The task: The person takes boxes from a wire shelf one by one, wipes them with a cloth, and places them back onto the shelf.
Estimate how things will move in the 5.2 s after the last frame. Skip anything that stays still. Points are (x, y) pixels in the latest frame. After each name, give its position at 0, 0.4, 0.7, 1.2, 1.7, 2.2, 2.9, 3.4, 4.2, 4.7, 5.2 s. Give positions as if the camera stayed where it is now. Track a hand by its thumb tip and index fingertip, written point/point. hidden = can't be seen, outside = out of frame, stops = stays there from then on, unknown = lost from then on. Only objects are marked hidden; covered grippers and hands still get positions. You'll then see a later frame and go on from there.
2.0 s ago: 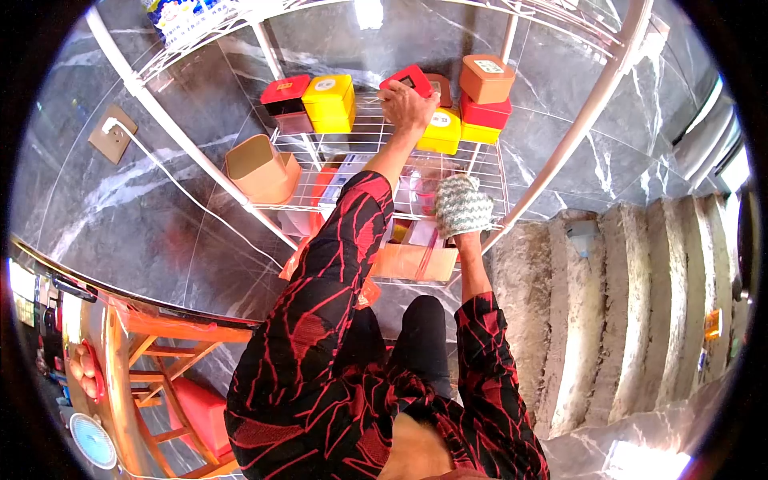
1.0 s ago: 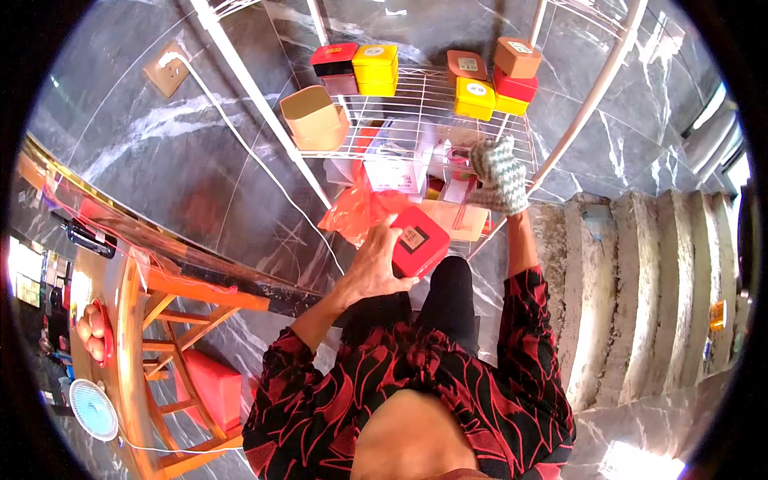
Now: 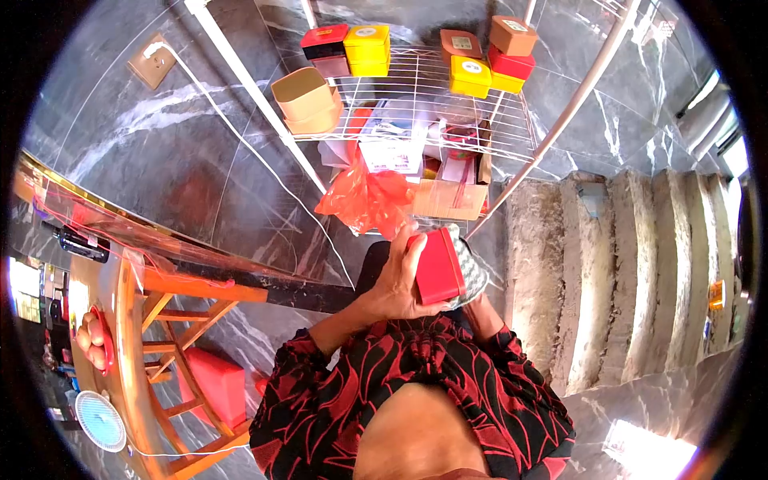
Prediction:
red square tin box: (437, 266) (416, 256) (414, 271) (413, 278) (411, 284) (406, 293) (435, 308) (428, 304) (416, 266) (409, 255) (422, 263)
green and white zigzag cloth: (469, 270) (453, 263) (447, 246) (447, 251) (445, 264) (437, 270) (464, 287) (457, 291) (465, 267) (451, 260) (468, 256)
left hand: (444, 306)/(425, 235) (420, 270)/(403, 218) (409, 267)/(409, 227) (404, 262)/(412, 238) (405, 262)/(424, 261) (404, 269)/(424, 259) (435, 326)/(425, 278) (421, 303)/(418, 270) (391, 260)/(402, 245) (382, 252)/(393, 236) (396, 259)/(403, 246)
right hand: (433, 244)/(436, 211) (434, 243)/(432, 211) (434, 235)/(429, 212) (428, 245)/(426, 225) (423, 256)/(421, 239) (422, 267)/(422, 243) (444, 289)/(434, 259) (423, 286)/(425, 282) (452, 247)/(452, 242) (433, 253)/(433, 233) (454, 234)/(450, 228)

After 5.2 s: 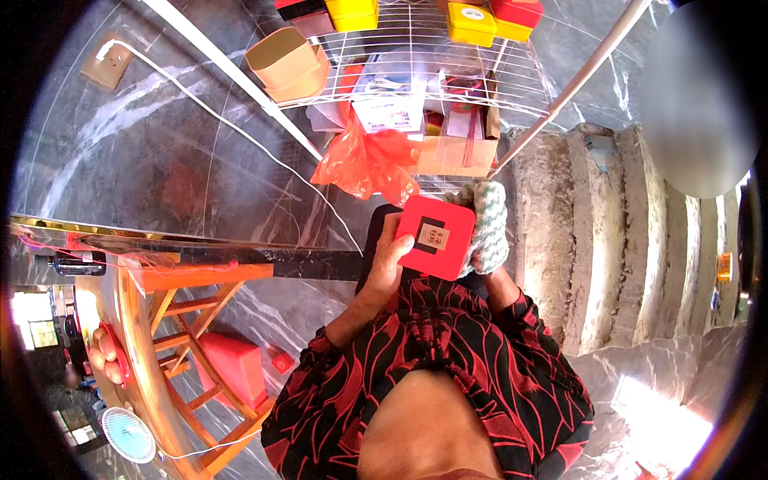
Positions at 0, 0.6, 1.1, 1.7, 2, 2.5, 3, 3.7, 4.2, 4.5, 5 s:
red square tin box: (436, 236) (408, 221) (408, 260) (421, 256) (415, 240) (418, 241) (435, 251) (428, 233) (442, 251) (436, 246) (425, 233)
green and white zigzag cloth: (487, 226) (463, 236) (457, 245) (452, 237) (462, 233) (470, 240) (486, 227) (473, 242) (486, 240) (483, 239) (472, 243)
left hand: (407, 236)/(413, 218) (385, 235)/(373, 204) (410, 255)/(404, 209) (432, 255)/(416, 207) (421, 237)/(399, 195) (404, 219)/(406, 192) (427, 245)/(416, 206) (432, 247)/(397, 201) (440, 263)/(415, 212) (433, 250)/(407, 208) (426, 242)/(396, 201)
right hand: (471, 201)/(465, 195) (431, 257)/(435, 216) (441, 268)/(441, 232) (443, 256)/(438, 232) (434, 218)/(428, 203) (442, 223)/(433, 203) (454, 221)/(456, 196) (433, 242)/(454, 190) (451, 241)/(465, 198) (454, 232)/(458, 202) (453, 230)/(448, 200)

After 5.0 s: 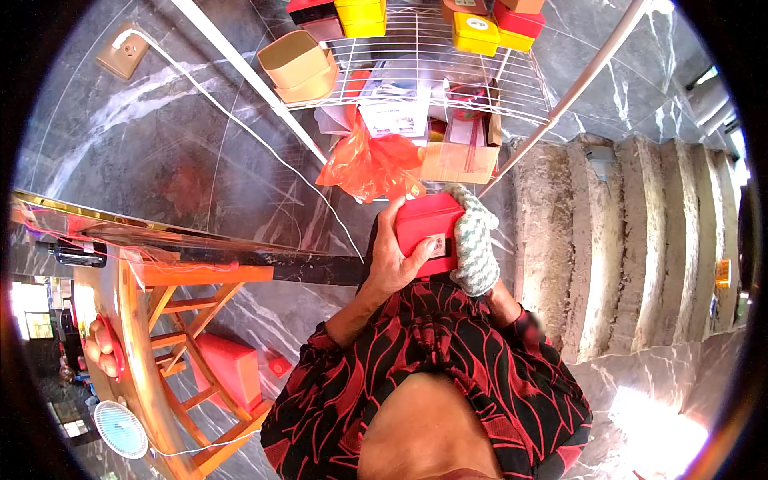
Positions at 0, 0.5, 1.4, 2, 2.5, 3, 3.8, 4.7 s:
red square tin box: (428, 232) (448, 247) (428, 234) (459, 250) (432, 227) (437, 228) (447, 242) (437, 234)
green and white zigzag cloth: (474, 241) (495, 238) (482, 255) (508, 233) (482, 253) (494, 242) (501, 237) (483, 246)
left hand: (429, 240)/(401, 200) (450, 265)/(436, 211) (417, 236)/(396, 198) (452, 276)/(441, 220) (427, 242)/(412, 209) (433, 245)/(430, 214) (435, 256)/(423, 216) (428, 242)/(407, 192)
right hand: (455, 228)/(451, 200) (461, 249)/(463, 219) (433, 251)/(442, 210) (471, 215)/(485, 207) (437, 243)/(453, 201) (453, 226)/(472, 188) (444, 265)/(473, 192) (462, 221)/(469, 202)

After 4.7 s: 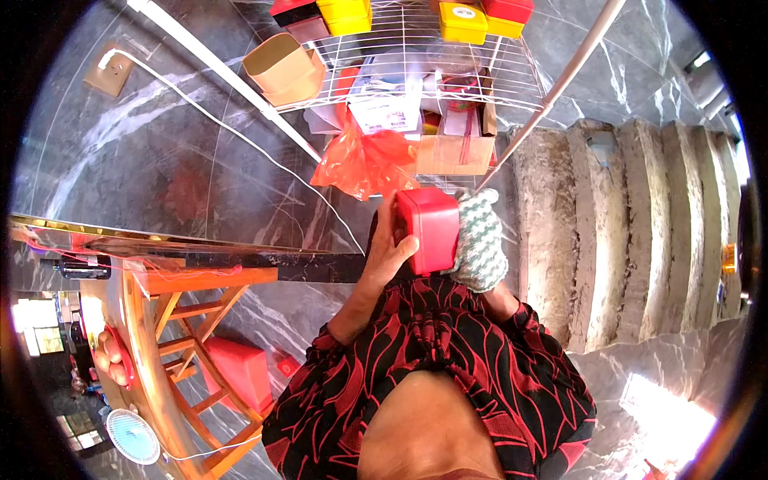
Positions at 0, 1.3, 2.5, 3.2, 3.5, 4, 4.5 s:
red square tin box: (428, 230) (416, 246) (415, 229) (411, 235) (427, 252) (442, 266) (421, 242)
green and white zigzag cloth: (478, 240) (453, 238) (455, 232) (447, 237) (455, 229) (464, 226) (451, 229)
left hand: (418, 239)/(397, 188) (411, 236)/(428, 211) (432, 254)/(398, 193) (432, 254)/(393, 197) (431, 276)/(411, 210) (433, 300)/(438, 229) (432, 261)/(412, 205)
right hand: (455, 216)/(461, 196) (440, 212)/(427, 201) (437, 231)/(431, 201) (429, 231)/(426, 203) (435, 236)/(424, 216) (439, 213)/(424, 209) (428, 234)/(418, 207)

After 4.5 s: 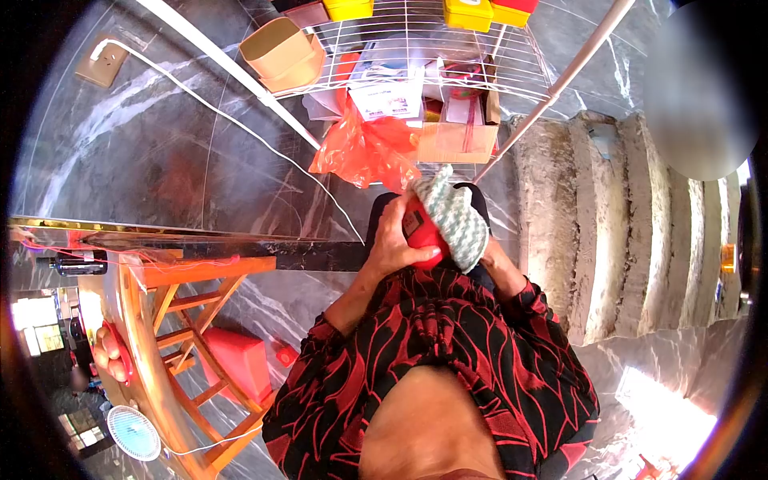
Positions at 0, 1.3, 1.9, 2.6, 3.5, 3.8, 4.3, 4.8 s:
red square tin box: (425, 232) (429, 229) (452, 249) (416, 241) (408, 234) (411, 234) (403, 235) (405, 231)
green and white zigzag cloth: (455, 218) (485, 207) (494, 202) (467, 221) (468, 227) (457, 227) (468, 226) (465, 226)
left hand: (435, 251)/(415, 193) (405, 238)/(407, 180) (422, 243)/(423, 199) (379, 229)/(424, 193) (375, 222)/(426, 184) (403, 234)/(427, 179) (370, 226)/(418, 185) (387, 223)/(420, 188)
right hand: (432, 223)/(422, 196) (449, 205)/(448, 176) (446, 208)/(445, 186) (437, 207)/(433, 187) (452, 222)/(452, 193) (446, 226)/(446, 196) (440, 227)/(443, 193) unknown

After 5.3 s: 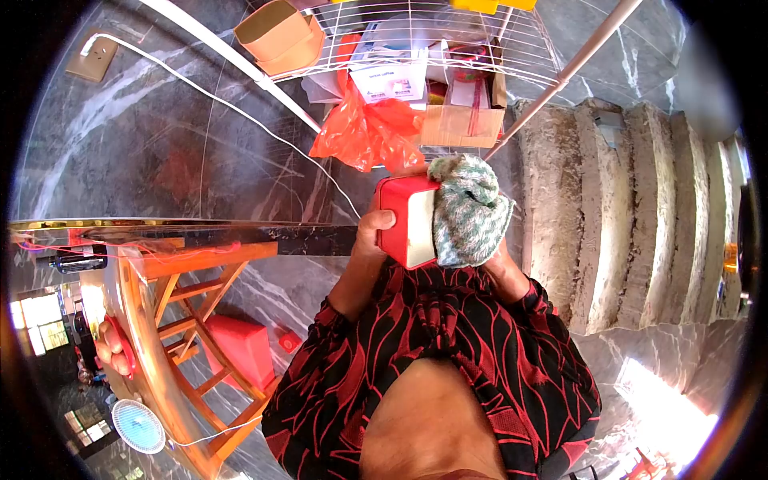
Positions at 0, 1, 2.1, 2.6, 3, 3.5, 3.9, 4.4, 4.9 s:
green and white zigzag cloth: (469, 212) (475, 208) (450, 219) (456, 217) (450, 216) (458, 215) (457, 216) (464, 215) (455, 221)
left hand: (390, 216)/(422, 170) (371, 203)/(410, 186) (393, 199)/(427, 179) (393, 196)/(428, 184) (389, 194)/(423, 182) (387, 193)/(426, 186) (390, 188)/(421, 179) (398, 186)/(426, 180) (389, 183)/(426, 178)
right hand: (451, 211)/(456, 177) (455, 198)/(452, 175) (436, 230)/(447, 174) (435, 209)/(444, 176) (427, 227)/(432, 178) (442, 204)/(443, 179) (444, 211)/(443, 173) (464, 197)/(458, 176) (444, 219)/(454, 178)

